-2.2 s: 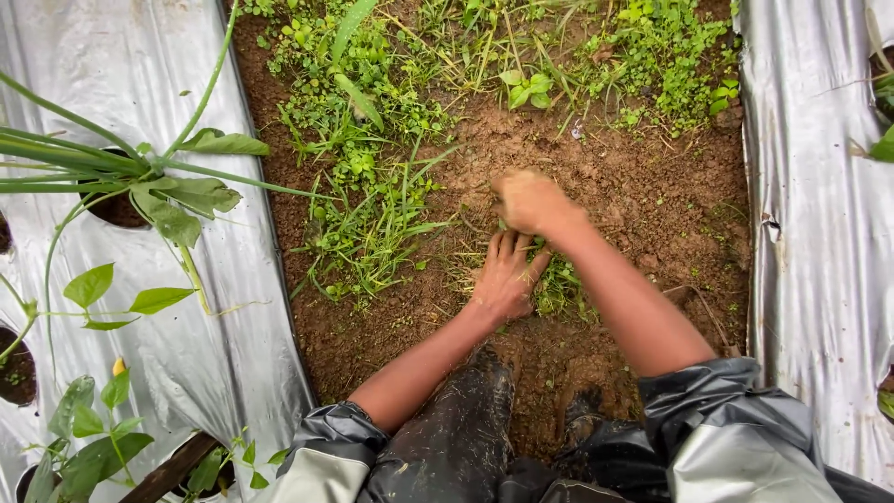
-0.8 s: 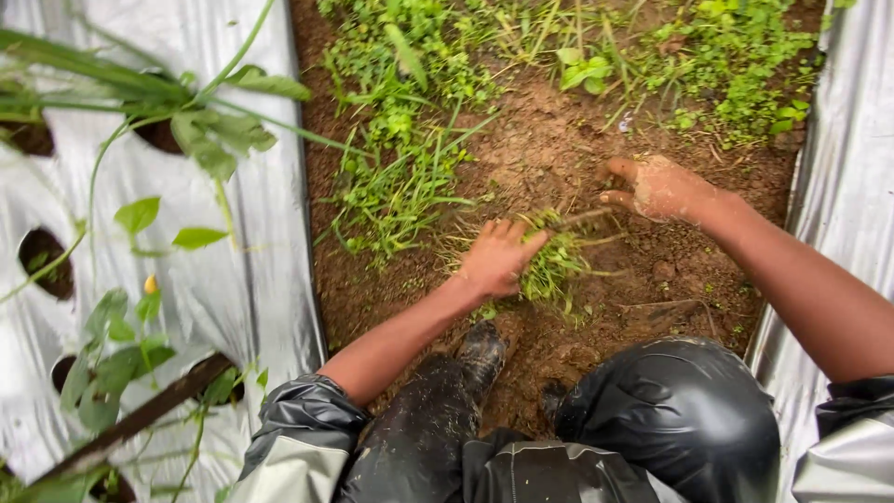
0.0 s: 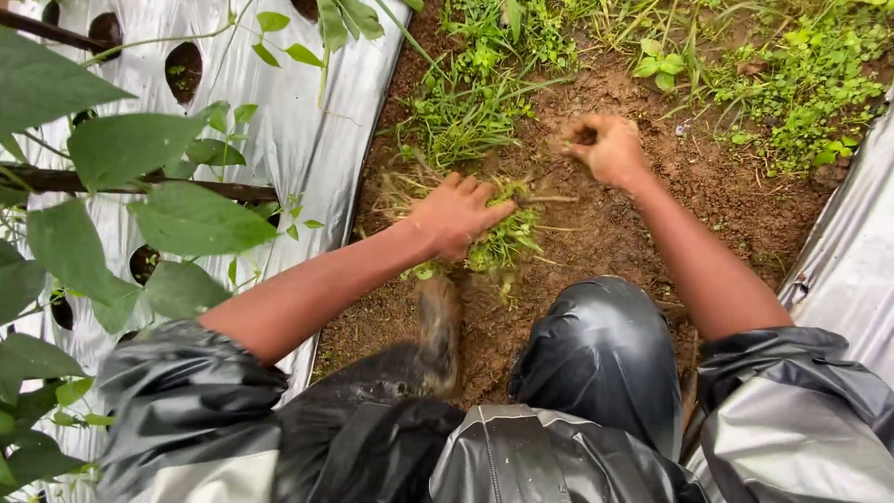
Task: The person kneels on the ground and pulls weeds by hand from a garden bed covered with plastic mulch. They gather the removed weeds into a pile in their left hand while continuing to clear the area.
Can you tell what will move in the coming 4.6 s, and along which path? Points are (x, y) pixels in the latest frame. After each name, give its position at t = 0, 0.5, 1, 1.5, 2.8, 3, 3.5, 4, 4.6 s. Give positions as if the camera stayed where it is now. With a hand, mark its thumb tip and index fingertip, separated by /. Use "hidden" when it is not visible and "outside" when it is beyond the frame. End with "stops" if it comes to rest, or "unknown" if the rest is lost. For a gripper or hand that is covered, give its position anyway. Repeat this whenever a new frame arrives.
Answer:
pile of pulled green weeds: (497, 233) (524, 256) (530, 247) (525, 236) stops
left hand: (454, 234)/(513, 204) (490, 269)/(531, 233) (495, 257)/(531, 206) (505, 264)/(522, 192) (495, 261)/(528, 191) (494, 261)/(527, 191) (492, 258)/(529, 191) (500, 254)/(529, 189) (500, 264)/(529, 194)
right hand: (568, 152)/(570, 140) (531, 182)/(525, 178) (525, 183)/(521, 184) (512, 56)/(546, 82) (520, 125)/(521, 123) (564, 134)/(555, 134) (507, 94)/(509, 100) (493, 130)/(490, 97) (540, 80)/(533, 64)

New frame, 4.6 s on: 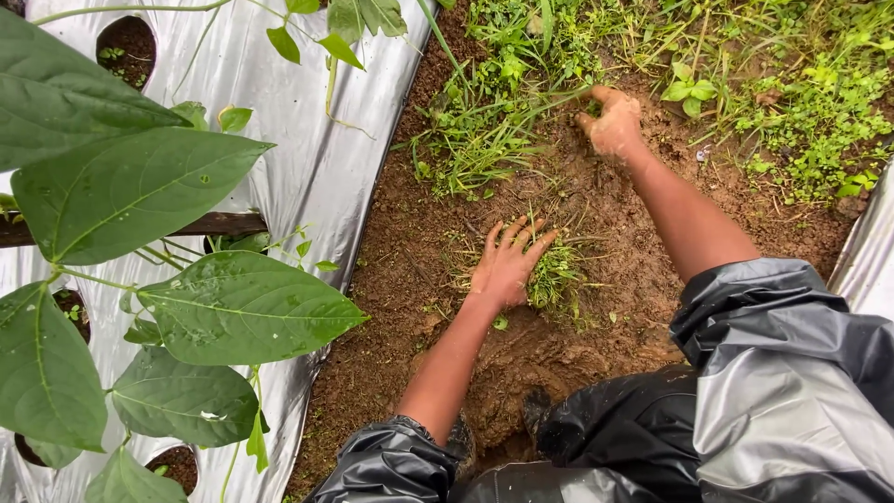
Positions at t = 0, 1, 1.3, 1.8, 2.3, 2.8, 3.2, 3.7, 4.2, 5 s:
right hand: (579, 119)/(573, 102) (557, 70)/(544, 78) (550, 124)/(547, 94) (541, 118)/(558, 89) (543, 137)/(551, 139) (530, 88)/(527, 80) (564, 75)/(572, 64) (559, 83)/(547, 65) (494, 86)/(521, 72) (511, 94)/(528, 71)

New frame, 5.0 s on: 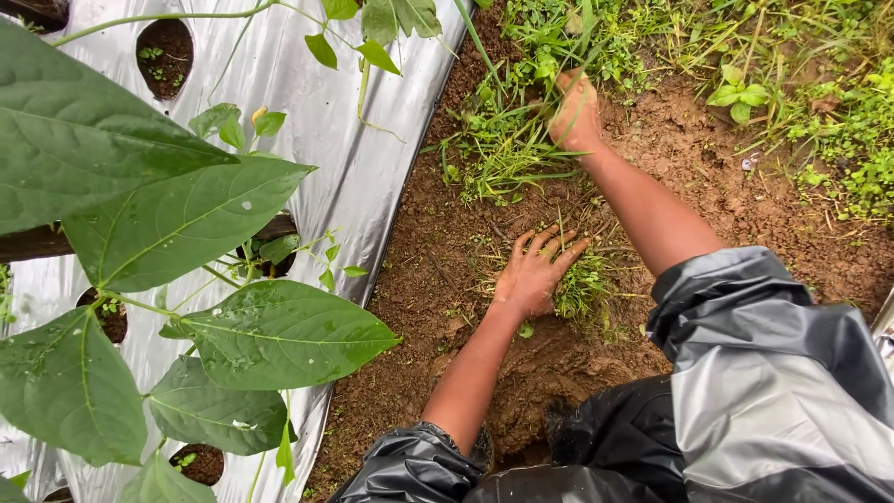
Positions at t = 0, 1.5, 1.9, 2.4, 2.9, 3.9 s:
right hand: (543, 96)/(562, 72) (561, 108)/(545, 94) (559, 80)/(564, 69) (564, 77)/(538, 97) (585, 73)/(585, 70) (579, 230)/(589, 227)

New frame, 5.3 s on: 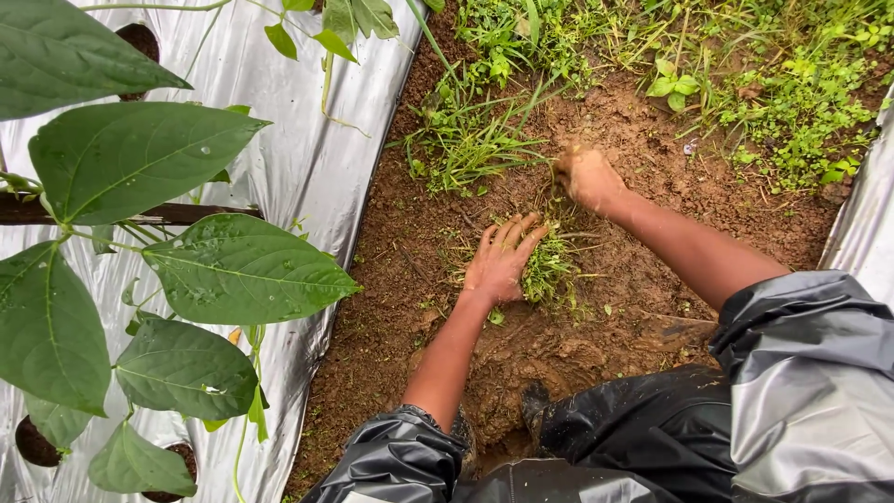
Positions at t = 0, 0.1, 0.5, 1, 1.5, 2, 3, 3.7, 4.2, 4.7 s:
left hand: (517, 298)/(544, 227) (519, 296)/(541, 226) (519, 299)/(542, 230) (523, 292)/(531, 243) (517, 282)/(524, 262) (518, 280)/(532, 242) (517, 296)/(530, 239) (518, 296)/(533, 243) (519, 290)/(529, 248) (515, 295)/(540, 231)
right hand: (556, 178)/(556, 172) (545, 202)/(543, 199) (517, 180)/(523, 170) (441, 200)/(435, 191) (467, 220)/(472, 217) (430, 182)/(434, 173) (430, 170)/(429, 164) (448, 190)/(446, 184) (457, 237)/(479, 234) (484, 196)/(496, 203)

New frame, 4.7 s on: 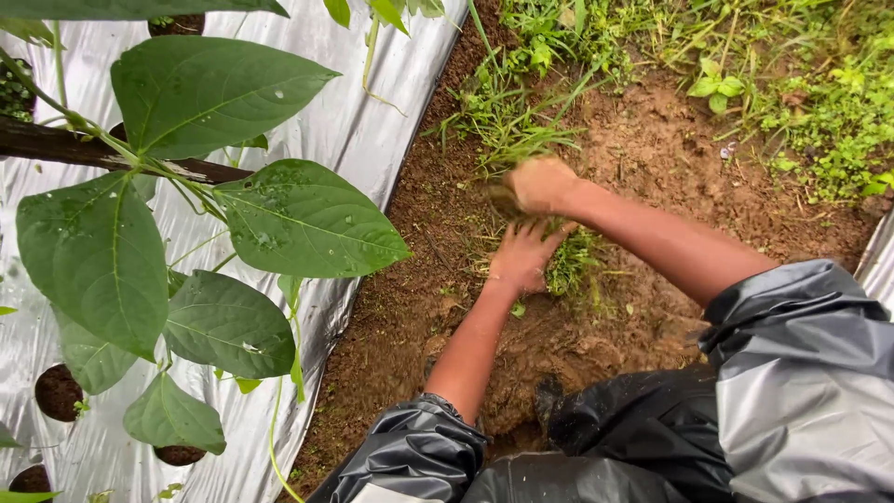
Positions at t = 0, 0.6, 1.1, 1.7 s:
left hand: (537, 290)/(568, 226) (537, 290)/(555, 240) (541, 279)/(551, 236) (539, 289)/(562, 231)
right hand: (514, 188)/(525, 196) (488, 187)/(482, 181) (482, 246)/(474, 250) (482, 189)/(491, 181)

